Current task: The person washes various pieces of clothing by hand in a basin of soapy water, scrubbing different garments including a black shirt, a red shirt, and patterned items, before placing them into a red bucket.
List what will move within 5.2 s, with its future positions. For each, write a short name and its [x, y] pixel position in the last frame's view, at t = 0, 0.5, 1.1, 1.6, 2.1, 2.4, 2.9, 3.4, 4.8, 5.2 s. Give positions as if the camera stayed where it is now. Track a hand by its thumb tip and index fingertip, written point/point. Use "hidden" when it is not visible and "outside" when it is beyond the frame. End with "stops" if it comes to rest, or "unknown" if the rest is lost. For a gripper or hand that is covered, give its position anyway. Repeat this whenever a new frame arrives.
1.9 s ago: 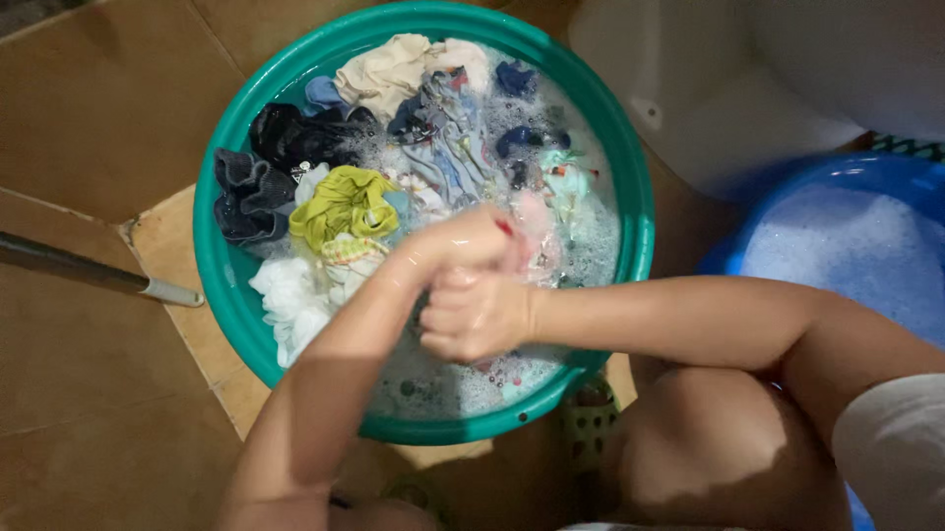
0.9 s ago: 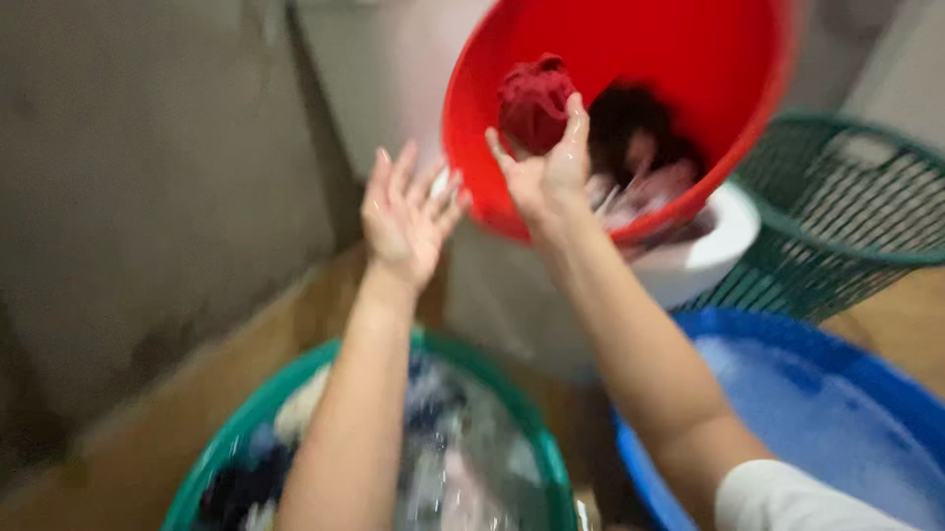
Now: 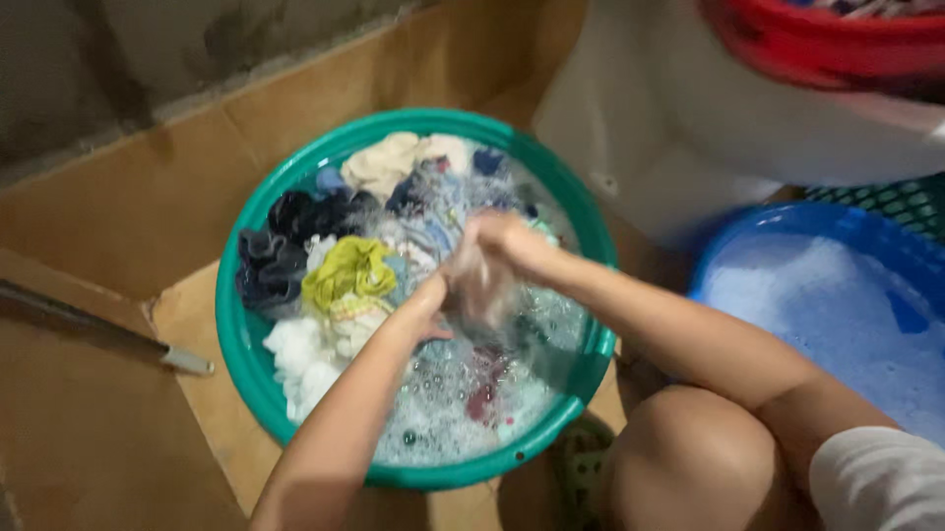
small pale pink garment: [480, 283] [464, 280] [489, 185] [494, 190] [541, 94] outside outside stops
mint green patterned garment: [543, 236] [543, 236] [543, 236] [543, 236] [543, 236] [543, 236] [543, 236] [461, 271] [499, 222] [490, 194]
left hand: [452, 258]/[474, 273] [469, 284]/[474, 273] [516, 208]/[460, 167] [465, 190]/[485, 189] [449, 53]/[494, 69] outside [445, 169]/[447, 173] [459, 231]/[475, 225] [507, 289]/[459, 218] [486, 198]/[452, 165]
right hand: [481, 240]/[468, 243] [485, 302]/[474, 289] [498, 163]/[476, 167] [465, 183]/[481, 212] [550, 108]/[536, 94] outside [503, 213]/[513, 185] [445, 259]/[446, 231] [522, 180]/[511, 184] [514, 165]/[475, 184]

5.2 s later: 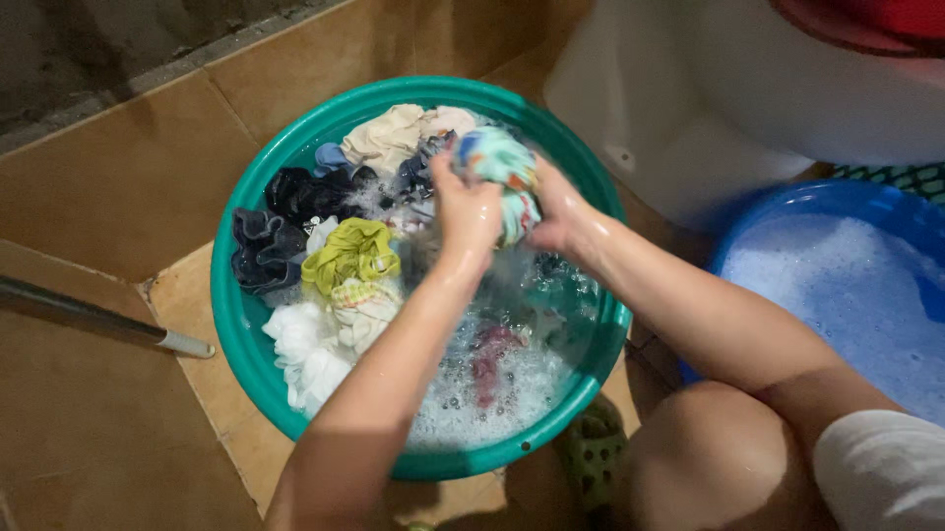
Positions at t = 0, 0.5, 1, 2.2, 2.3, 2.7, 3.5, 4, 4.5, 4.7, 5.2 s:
mint green patterned garment: [496, 174] [467, 153] [489, 269] hidden hidden hidden hidden hidden hidden hidden hidden
light blue garment with pink print: [418, 184] [418, 184] [418, 184] [418, 184] [418, 184] [437, 219] [458, 222] [459, 203] [449, 246] [407, 232] [460, 237]
left hand: [492, 178]/[457, 143] [488, 152]/[441, 121] [472, 179]/[483, 194] outside outside [404, 206]/[410, 222] [450, 314]/[432, 251] [435, 241]/[426, 199] [450, 266]/[455, 244] [449, 231]/[448, 211] [452, 270]/[443, 233]
right hand: [522, 143]/[481, 164] [517, 119]/[468, 139] [451, 260]/[455, 244] outside outside [443, 285]/[454, 283] [494, 299]/[462, 260] [492, 186]/[489, 173] [462, 257]/[458, 245] [405, 255]/[419, 237] [485, 265]/[488, 246]

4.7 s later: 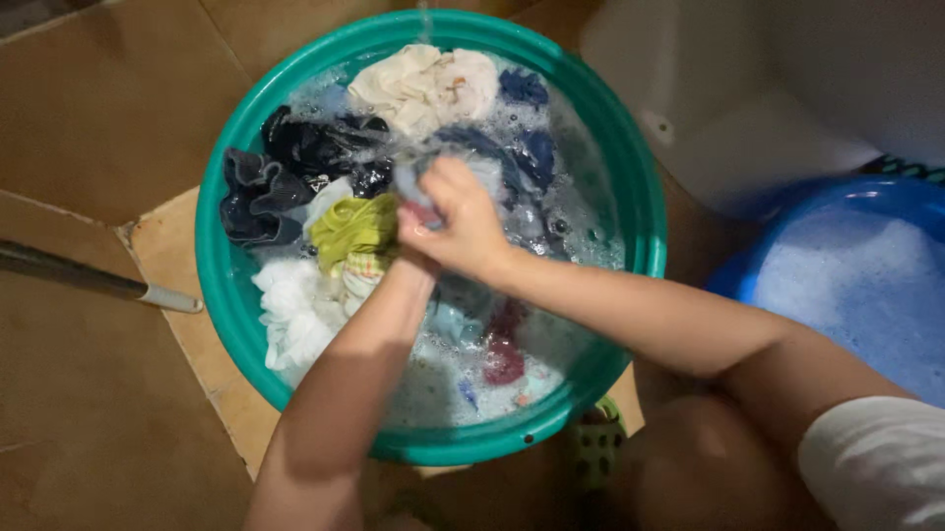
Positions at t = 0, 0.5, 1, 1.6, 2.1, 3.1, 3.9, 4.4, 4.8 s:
light blue garment with pink print: [431, 189] [485, 201] [513, 133] [476, 126] [456, 217] hidden hidden hidden hidden
navy blue shorts: [480, 149] [480, 149] [480, 149] [480, 149] [480, 149] hidden [463, 183] [459, 210] [486, 206]
left hand: [472, 192]/[472, 171] [469, 236]/[463, 194] [504, 168]/[484, 123] [444, 101]/[431, 92] [505, 185]/[531, 180] outside [422, 139]/[430, 150] [436, 172]/[418, 163] [486, 203]/[455, 162]
right hand: [423, 215]/[441, 197] [505, 233]/[510, 213] [532, 95]/[531, 111] [525, 92]/[471, 103] [455, 318]/[438, 300] outside [483, 203]/[479, 191] [477, 187]/[485, 163] [478, 150]/[470, 153]

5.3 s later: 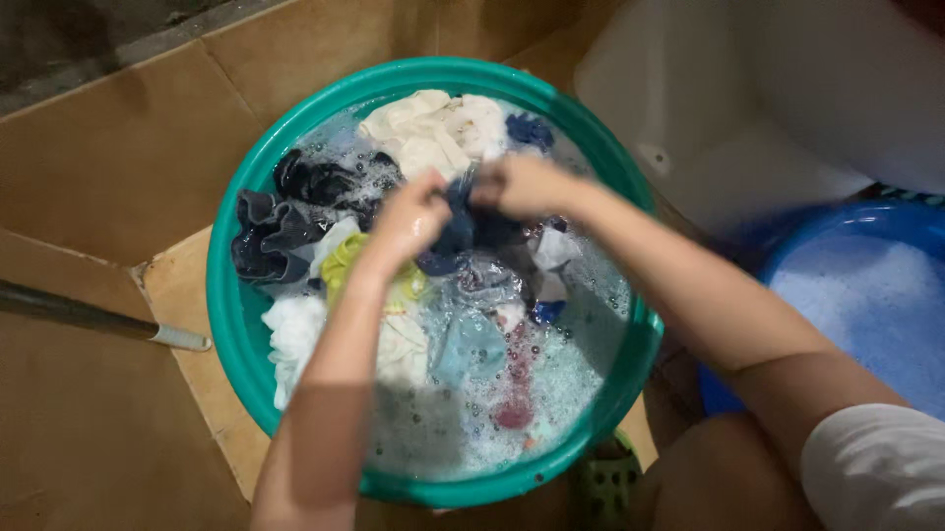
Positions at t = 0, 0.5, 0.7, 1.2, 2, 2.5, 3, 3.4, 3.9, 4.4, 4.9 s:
navy blue shorts: [465, 218] [503, 201] [487, 199] [462, 189] [440, 135] [435, 147] [471, 166] [442, 184] [464, 164] [467, 206] [466, 168]
left hand: [442, 208]/[442, 192] [473, 212]/[469, 193] [435, 161]/[433, 166] [416, 210]/[425, 192] [332, 159]/[327, 136] [411, 139]/[403, 80] [455, 169]/[416, 109] [439, 141]/[429, 94] [425, 166]/[453, 159] [399, 162]/[419, 171] [443, 213]/[436, 208]
right hand: [477, 200]/[479, 190] [530, 187]/[520, 185] [500, 197]/[499, 208] [501, 143]/[498, 141] [584, 67]/[582, 77] [469, 138]/[459, 138] [482, 114]/[460, 108] [460, 177]/[448, 214] [519, 112]/[472, 116] [538, 104]/[475, 138] [508, 214]/[492, 185]

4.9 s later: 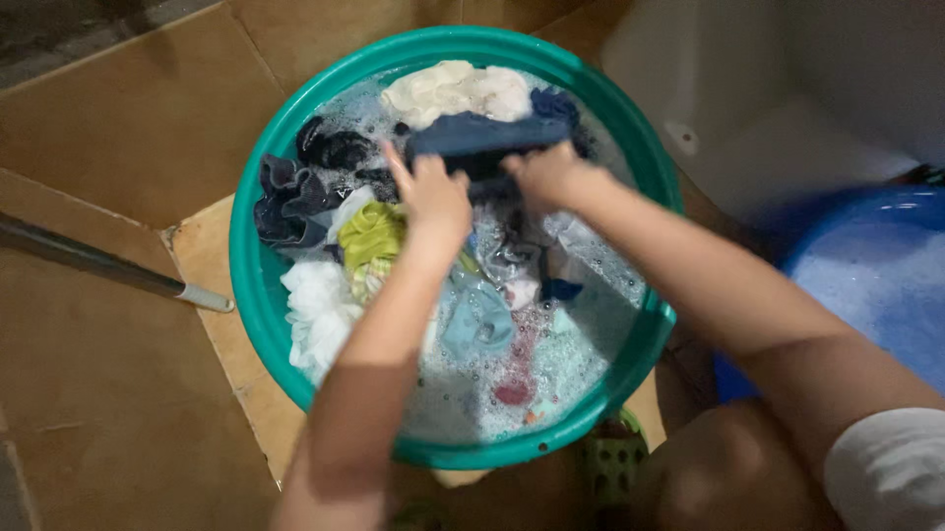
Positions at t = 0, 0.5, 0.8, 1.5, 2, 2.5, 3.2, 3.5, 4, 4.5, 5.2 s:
navy blue shorts: [484, 145] [485, 193] [482, 80] [476, 217] [505, 79] [515, 115] [476, 138] [492, 240] [436, 176] hidden hidden
gray patterned garment: [506, 251] [506, 251] [506, 251] hidden hidden hidden hidden hidden hidden hidden [498, 195]
left hand: [459, 189]/[453, 185] [468, 238]/[471, 230] [453, 133]/[428, 130] [467, 226]/[461, 227] [583, 166]/[437, 80] [488, 127]/[477, 44] [423, 58]/[454, 75] [517, 237]/[523, 241] [406, 96]/[444, 150] [426, 18]/[512, 32] [445, 162]/[456, 180]
right hand: [525, 192]/[510, 163] [534, 242]/[522, 225] [508, 116]/[540, 41] [479, 239]/[480, 228] [472, 90]/[493, 53] [540, 64]/[499, 72] [497, 141]/[486, 147] [440, 326]/[433, 315] [438, 218]/[438, 137] outside [517, 171]/[543, 177]

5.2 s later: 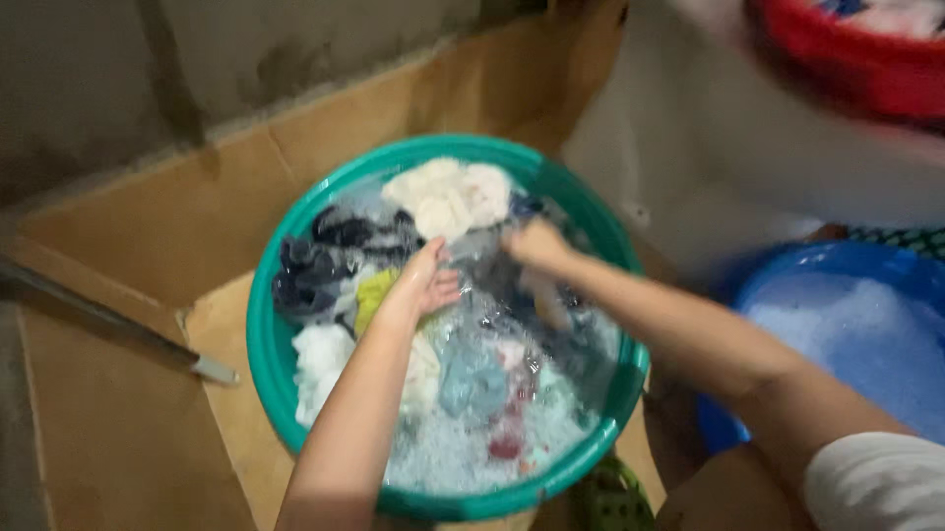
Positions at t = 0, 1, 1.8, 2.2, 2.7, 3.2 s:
gray patterned garment: [487, 261] [471, 221] [457, 303] [464, 152] [440, 216] [437, 188]
left hand: [438, 236]/[448, 251] [432, 236]/[431, 214] [448, 310]/[441, 274] [449, 222]/[432, 195] [396, 183]/[420, 179] [427, 179]/[434, 174]
right hand: [503, 240]/[526, 244] [504, 171]/[499, 179] [444, 337]/[426, 309] [484, 127]/[472, 132] [453, 176]/[414, 191] [438, 204]/[451, 193]

